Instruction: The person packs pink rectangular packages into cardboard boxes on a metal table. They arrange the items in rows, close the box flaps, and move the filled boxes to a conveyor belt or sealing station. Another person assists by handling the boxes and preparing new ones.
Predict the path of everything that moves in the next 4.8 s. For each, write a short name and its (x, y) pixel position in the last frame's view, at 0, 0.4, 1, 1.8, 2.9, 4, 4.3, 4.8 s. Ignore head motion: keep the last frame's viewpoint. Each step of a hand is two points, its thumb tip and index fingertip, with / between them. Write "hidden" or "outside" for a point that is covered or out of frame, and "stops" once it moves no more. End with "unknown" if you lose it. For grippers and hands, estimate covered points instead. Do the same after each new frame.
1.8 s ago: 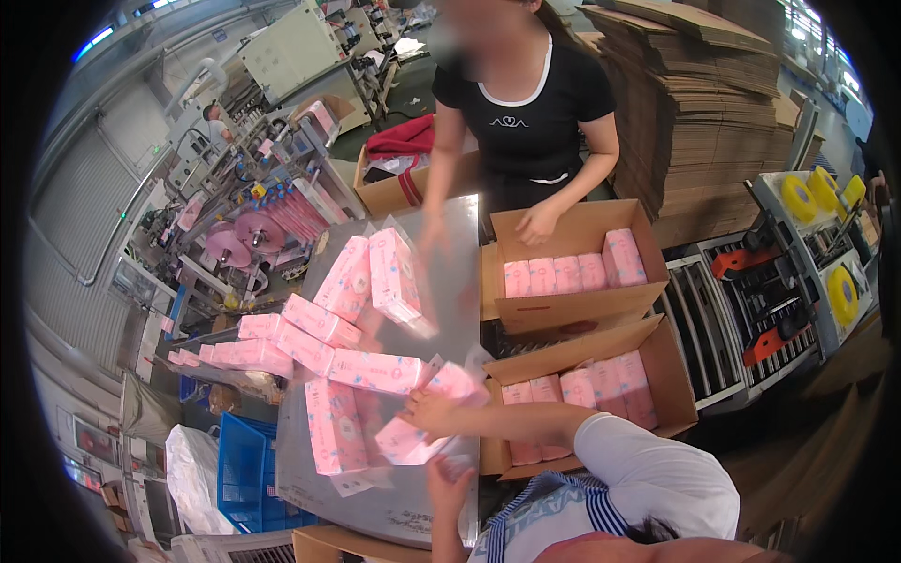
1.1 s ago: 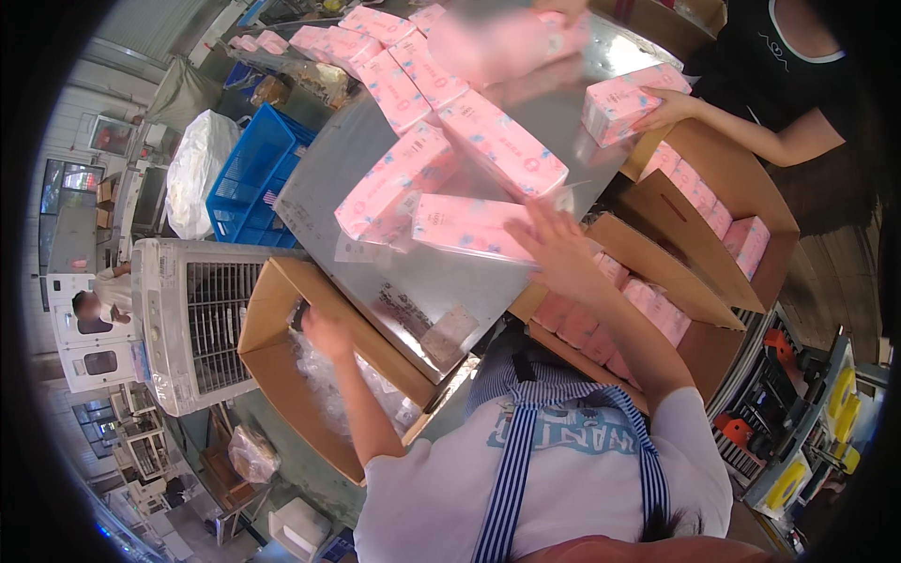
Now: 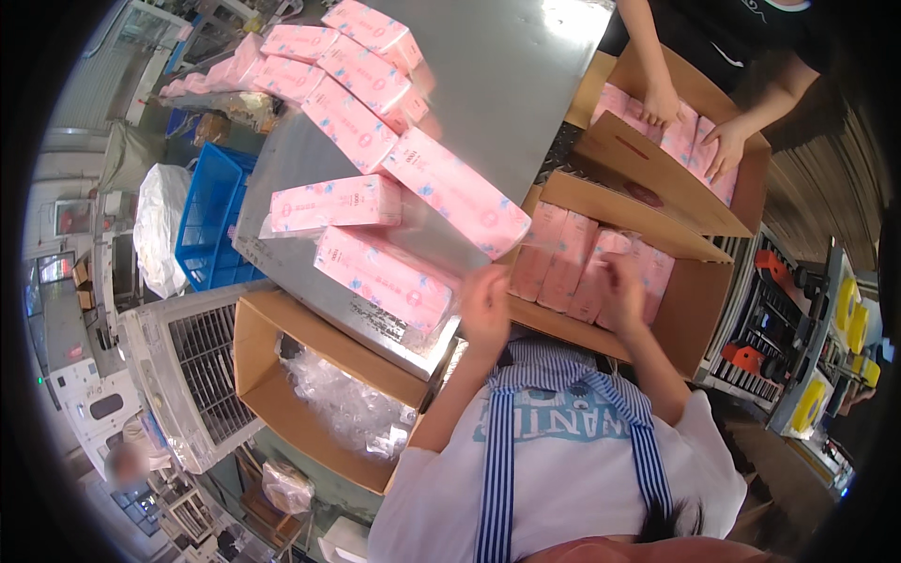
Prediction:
pink rectangular tissue package: (383, 277) (383, 277) (422, 245) (526, 279) stops
pink rectangular tissue package: (456, 191) (456, 191) (489, 216) (575, 275) (566, 252) stops
pink rectangular tissue package: (335, 203) (335, 203) (335, 203) (335, 203) (390, 161) (571, 226) (726, 327) (661, 310)
pink rectangular tissue package: (348, 124) (348, 124) (348, 124) (348, 124) (348, 124) (493, 223) (673, 294) (619, 289)
pink rectangular tissue package: hidden hidden hidden hidden (288, 99) (416, 225) (615, 267) (599, 277)
left hand: (487, 281)/(485, 272) (335, 326)/(311, 325) (451, 284)/(426, 244) (511, 235)/(513, 207) (330, 117)/(294, 112) (416, 220)/(429, 210) (581, 256)/(591, 261) (588, 309)/(593, 296)
right hand: (593, 280)/(594, 260) (500, 227)/(511, 174) (507, 257)/(514, 214) (587, 273)/(599, 262) (476, 201)/(489, 152) (603, 221)/(593, 204) (717, 332)/(714, 313) (655, 290)/(672, 277)

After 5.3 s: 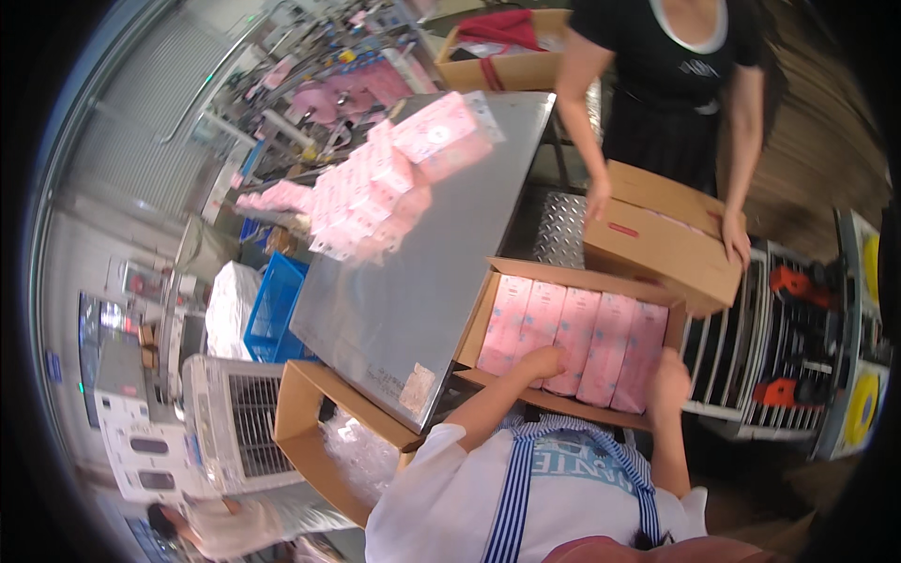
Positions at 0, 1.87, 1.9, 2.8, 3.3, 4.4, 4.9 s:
brown cardboard box with red print: (574, 342) (614, 351) (615, 355) (699, 318) (807, 319) (829, 349) (829, 349)
left hand: (564, 369)/(562, 352) (578, 350)/(546, 315) (578, 349)/(548, 315) (581, 314)/(561, 311) (714, 309)/(694, 284) (581, 364)/(577, 364) (566, 353)/(567, 355)
right hand: (650, 370)/(660, 364) (649, 326)/(657, 321) (644, 338)/(652, 333) (724, 295)/(732, 305) (803, 320)/(808, 308) unknown

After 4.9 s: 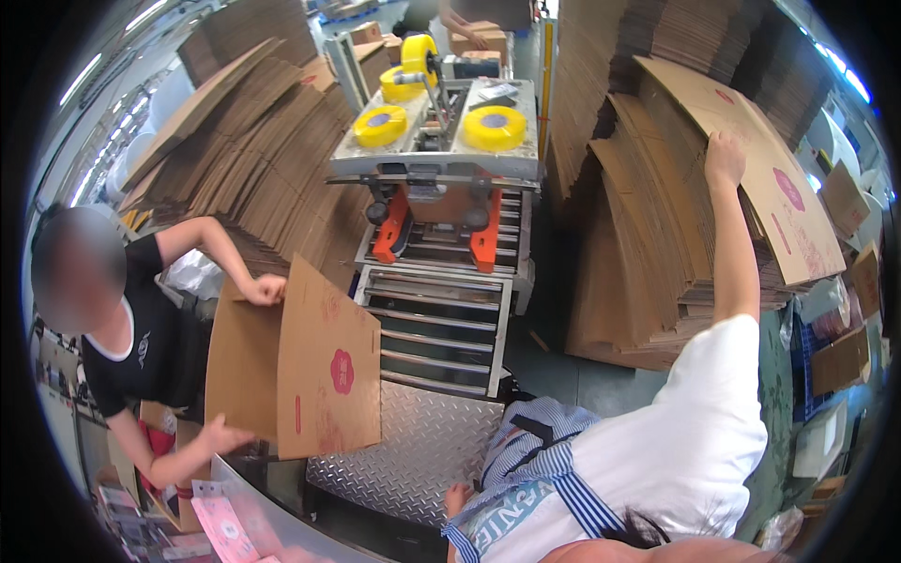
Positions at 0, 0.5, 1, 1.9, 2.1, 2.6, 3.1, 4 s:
brown cardboard box with red print: (746, 166) (761, 173) (793, 183) (399, 479) (399, 475) (406, 470) (428, 443) (425, 457)
left hand: (462, 476)/(465, 473) (449, 490)/(452, 491) (436, 457)/(433, 452) (392, 513)/(379, 521) (371, 507)/(366, 518) (353, 541)/(346, 544) (419, 470)/(418, 458) (428, 489)/(400, 494)
right hand: (713, 148)/(717, 143) (735, 179)/(734, 176) (830, 186)/(823, 162) (422, 411)/(385, 414) (437, 421)/(401, 424) (508, 346)/(506, 342) (523, 405)/(500, 391) (432, 410)/(418, 410)

